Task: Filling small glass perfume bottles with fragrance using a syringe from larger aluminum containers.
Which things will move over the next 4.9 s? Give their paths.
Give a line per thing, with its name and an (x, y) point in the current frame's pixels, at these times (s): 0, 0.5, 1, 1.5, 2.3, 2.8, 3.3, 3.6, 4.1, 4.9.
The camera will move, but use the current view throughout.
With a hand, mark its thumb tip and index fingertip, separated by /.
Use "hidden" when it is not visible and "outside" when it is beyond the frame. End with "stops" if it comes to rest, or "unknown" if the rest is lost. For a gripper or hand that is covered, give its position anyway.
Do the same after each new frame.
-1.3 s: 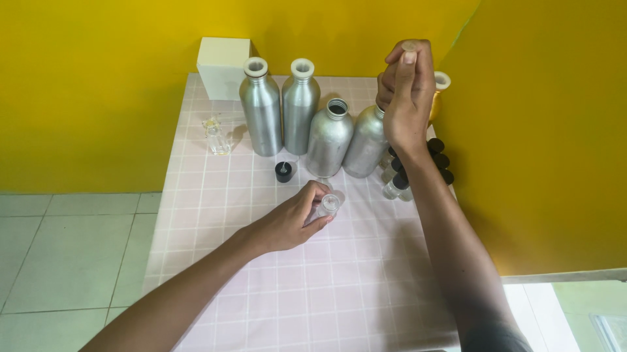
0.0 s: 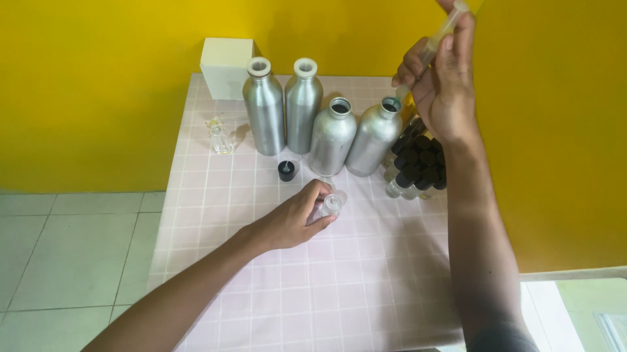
clear plastic syringe: (427, 55) (459, 88) (393, 122) (389, 122) (380, 129) (369, 124) (430, 82) (444, 81) (455, 75) (460, 61)
small clear glass perfume bottle: (328, 205) (322, 191) (328, 191) (327, 191) (328, 194) (324, 205) stops
left hand: (331, 218)/(328, 199) (326, 205)/(331, 181) (328, 206)/(335, 181) (328, 203)/(334, 179) (331, 208)/(334, 183) (330, 217)/(331, 189) (329, 222)/(327, 194) stops
right hand: (453, 35)/outside (550, 60)/(487, 103) (451, 72)/(419, 120) (441, 72)/(416, 120) (416, 85)/(407, 122) (406, 92)/(389, 109) (457, 49)/(434, 49) (463, 39)/(443, 47) (488, 42)/(462, 40) (514, 47)/(499, 30)

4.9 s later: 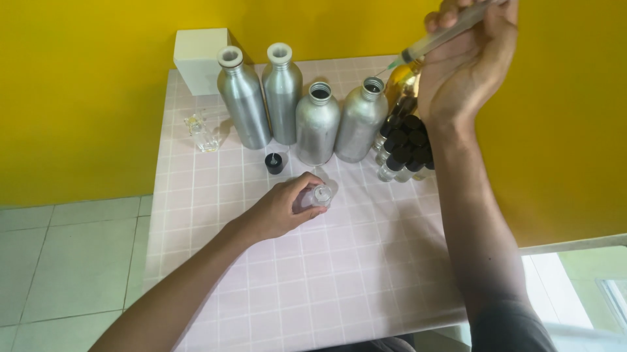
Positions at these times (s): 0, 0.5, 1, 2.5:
clear plastic syringe: (441, 35) (398, 50) (382, 67) (382, 58)
right hand: (496, 15)/outside (413, 35)/(402, 30) (389, 49)/(377, 52) (396, 26)/(374, 40)

